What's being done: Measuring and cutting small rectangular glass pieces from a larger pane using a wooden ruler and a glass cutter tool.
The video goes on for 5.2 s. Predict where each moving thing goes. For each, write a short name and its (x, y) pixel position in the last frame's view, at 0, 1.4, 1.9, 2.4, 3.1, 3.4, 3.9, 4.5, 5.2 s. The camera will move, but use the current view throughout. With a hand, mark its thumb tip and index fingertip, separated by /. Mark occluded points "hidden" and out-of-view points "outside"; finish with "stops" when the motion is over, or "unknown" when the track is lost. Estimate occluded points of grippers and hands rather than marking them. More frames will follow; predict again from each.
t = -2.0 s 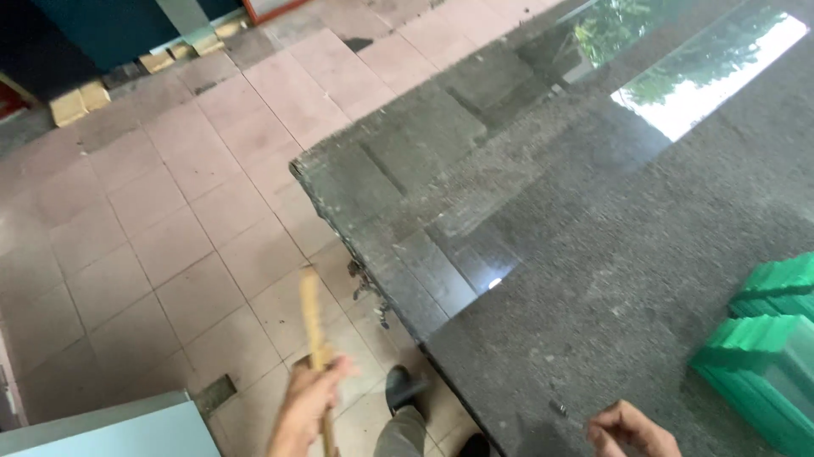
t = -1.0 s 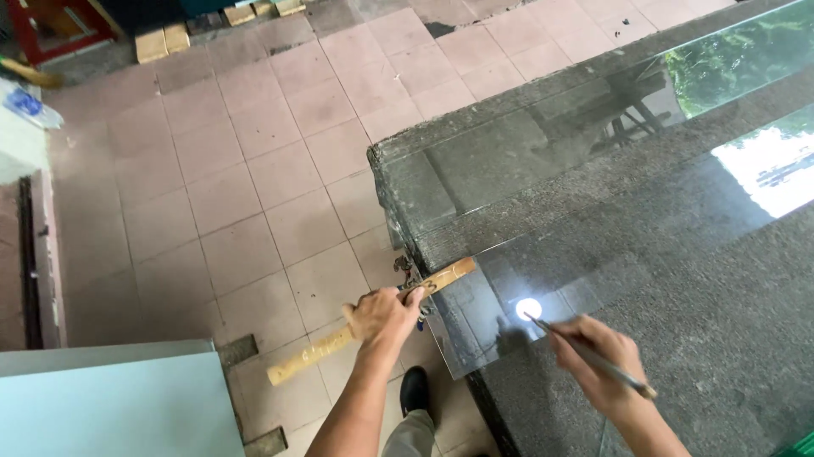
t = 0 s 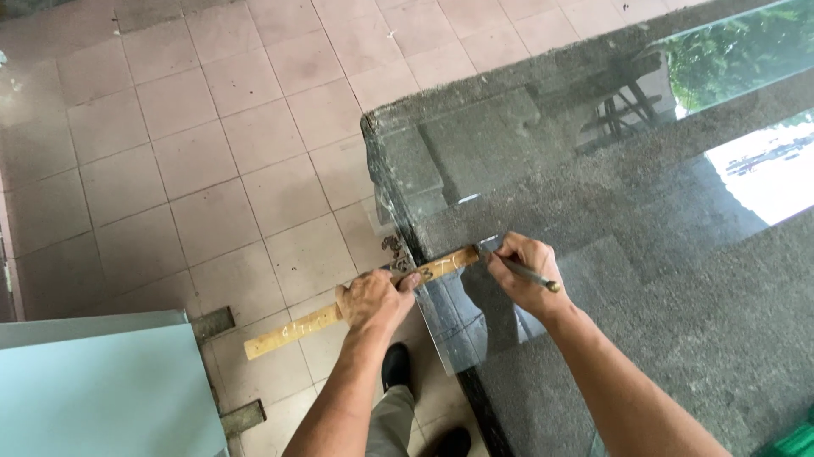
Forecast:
wooden ruler: (364, 302) (384, 334) (566, 399) (438, 356) (365, 294) (364, 293) (371, 317) (413, 378) (500, 394)
glass cutter: (516, 267) outside hidden hidden (520, 261) (516, 256) (531, 285) (617, 411) (679, 456)
small rectangular glass piece: hidden (438, 311) (579, 444) (594, 424) stops
left hand: (417, 275)/(392, 289) (410, 310)/(407, 313) (589, 411)/(586, 406) (487, 327)/(459, 333) (417, 271)/(396, 284) (416, 268)/(391, 285) (425, 293)/(404, 306) (456, 350)/(418, 357) unknown
right hand: (491, 256)/(502, 261) outside unknown

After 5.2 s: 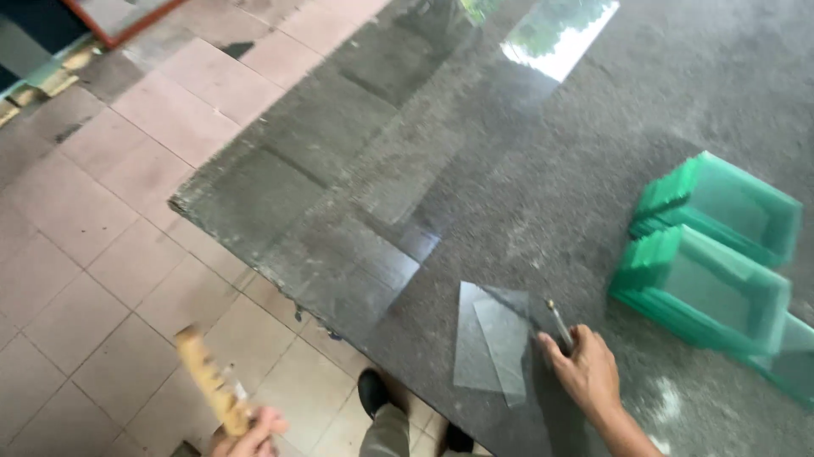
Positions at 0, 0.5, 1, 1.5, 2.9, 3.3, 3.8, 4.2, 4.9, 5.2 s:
wooden ruler: (406, 372) (460, 350) (461, 367) (257, 361) (259, 379) (301, 412) (311, 353) (241, 424) (273, 406) (244, 365)
glass cutter: (563, 333) (569, 325) (551, 330) (495, 288) (368, 272) (416, 309) (529, 368) (523, 394) (589, 319) (523, 298)
small rectangular glass piece: hidden hidden hidden hidden hidden hidden (332, 321) (297, 412) (537, 323) (492, 342)
right hand: (542, 341)/(571, 344) (547, 337)/(569, 349) (543, 343)/(554, 338) (457, 288)/(454, 296) (348, 274)/(362, 274) (393, 308)/(404, 310) (505, 369)/(506, 377) (522, 382)/(514, 387) (588, 316)/(588, 320) (499, 283)/(494, 289)

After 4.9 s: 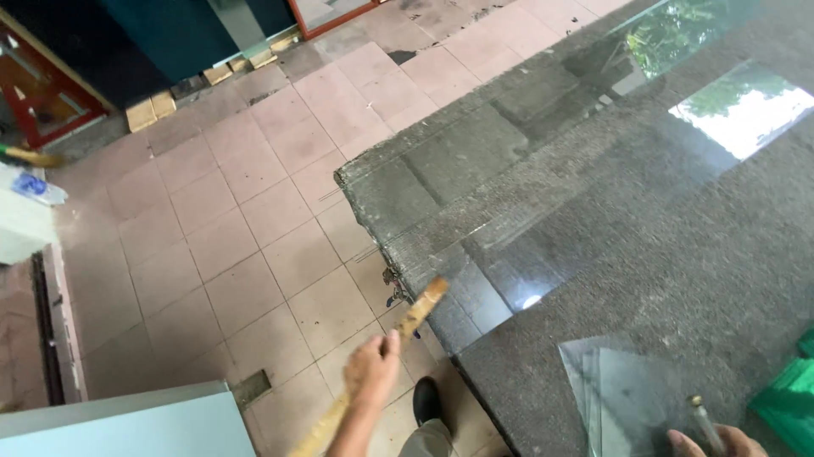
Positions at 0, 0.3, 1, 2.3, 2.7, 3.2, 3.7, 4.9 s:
wooden ruler: (369, 372) (356, 326) (356, 317) (403, 403) (414, 329) (431, 383) (363, 359) (354, 313)
glass cutter: (710, 429) (657, 375) (478, 259) (536, 351) outside (558, 418) (690, 409) (474, 255)
long glass strip: (610, 203) (610, 213) (586, 220) stops
small rectangular glass piece: (642, 406) (611, 405) (611, 405) (611, 405) (611, 405) (611, 405) hidden hidden
small rectangular glass piece: hidden hidden hidden hidden (450, 313) (494, 400) (630, 401) hidden
left hand: (399, 332)/(396, 351) (392, 294)/(379, 314) (396, 288)/(382, 303) (442, 372)/(419, 383) (430, 306)/(426, 310) (449, 384)/(447, 384) (392, 323)/(390, 339) (391, 285)/(377, 298)
right hand: (710, 425)/(708, 430) (631, 348)/(619, 352) (451, 256)/(460, 261) (516, 345)/(530, 348) (625, 446)/(614, 440) (539, 414)/(528, 405) (660, 413)/(675, 412) (452, 254)/(461, 257)

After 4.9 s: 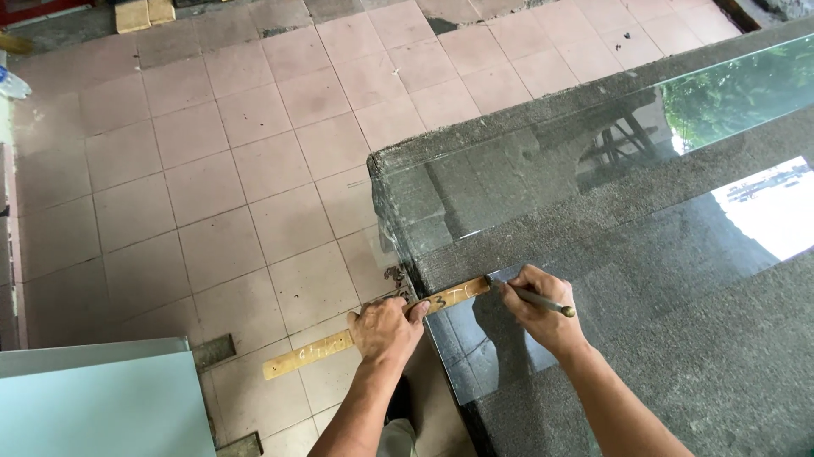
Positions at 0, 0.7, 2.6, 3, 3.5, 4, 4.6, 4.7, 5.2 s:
wooden ruler: (378, 328) (376, 325) (420, 380) (371, 379) outside (399, 358) (418, 329) (410, 335) (370, 336)
glass cutter: (532, 296) (529, 293) outside outside outside outside outside outside (550, 335)
long glass strip: (642, 273) (642, 273) (642, 273) (642, 273) (642, 273) (642, 273) (621, 291) (619, 291) (617, 298)
small rectangular glass piece: hidden hidden (471, 350) (423, 381) outside outside outside stops
left hand: (426, 305)/(405, 315) (426, 303)/(405, 315) (455, 350)/(425, 353) (393, 348)/(389, 346) outside/(524, 449) (435, 348)/(411, 349) (447, 324)/(432, 326) (437, 327)/(424, 328) (419, 310)/(401, 327)
right hand: (506, 288)/(516, 293) (507, 284)/(518, 292) outside outside outside outside outside outside (524, 321)/(532, 322)

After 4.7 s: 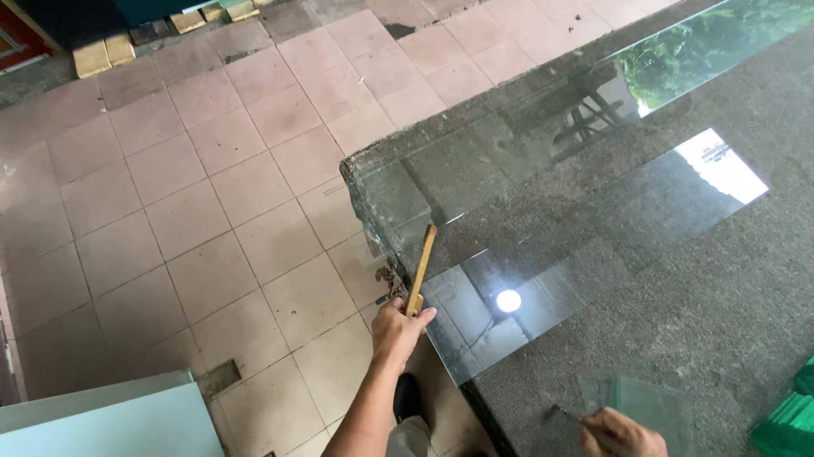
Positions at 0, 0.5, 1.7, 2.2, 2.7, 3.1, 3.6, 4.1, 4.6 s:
wooden ruler: (407, 322) (368, 329) (379, 351) (434, 429) (374, 359) (440, 406) (584, 420) (529, 398) (371, 336)
glass cutter: (591, 429) (537, 299) (531, 303) (577, 398) (656, 441) outside (673, 425) (693, 415) (634, 354)
long glass strip: (598, 250) (597, 257) (597, 257) (597, 257) (597, 257) (597, 257) (597, 257) (597, 257) (578, 264)
small rectangular glass piece: hidden hidden hidden hidden (426, 366) (518, 429) (648, 431) (627, 407) (627, 407)
left hand: (432, 311)/(419, 314) (412, 296)/(397, 316) (428, 319)/(411, 339) (479, 405)/(441, 409) (401, 330)/(395, 332) (467, 404)/(463, 392) (611, 424)/(578, 408) (570, 389)/(530, 377) (410, 306)/(397, 321)
right hand: (586, 427)/(589, 427) (511, 290)/(519, 290) (502, 292)/(518, 299) (556, 387)/(569, 391) outside outside (667, 429)/(693, 447) (669, 424)/(695, 422) (611, 337)/(594, 333)

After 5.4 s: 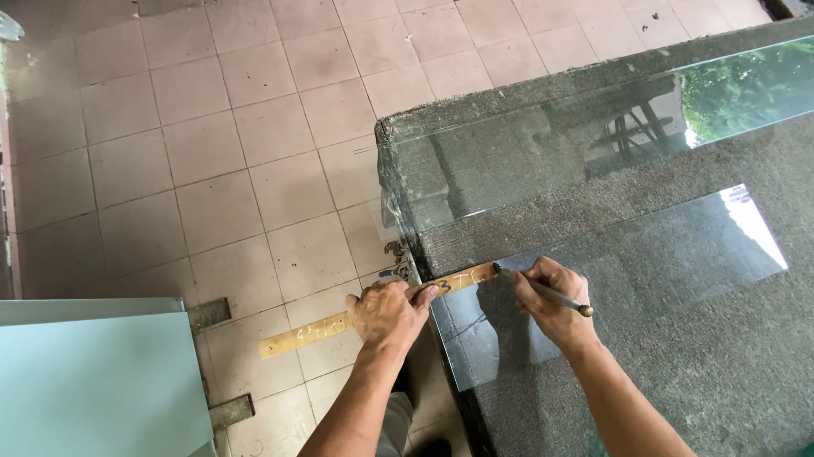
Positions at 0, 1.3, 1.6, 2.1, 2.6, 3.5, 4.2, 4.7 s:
wooden ruler: (380, 310) (423, 389) (416, 307) (320, 338) (546, 431) (385, 303) (385, 301) (393, 335)
glass cutter: (544, 291) (583, 395) outside outside outside (580, 319) (543, 280) (557, 317)
small rectangular glass piece: hidden hidden (456, 305) (375, 352) (625, 456) stops
left hand: (437, 291)/(406, 302) (460, 375)/(419, 371) (443, 301)/(426, 300) (355, 352)/(350, 354) (591, 437)/(559, 423) (433, 283)/(411, 295) (435, 282)/(415, 296) (444, 315)/(425, 326)
right hand: (514, 276)/(525, 287) (561, 382)/(571, 389) outside outside outside (549, 305)/(549, 303) (517, 267)/(529, 277) (531, 305)/(546, 312)

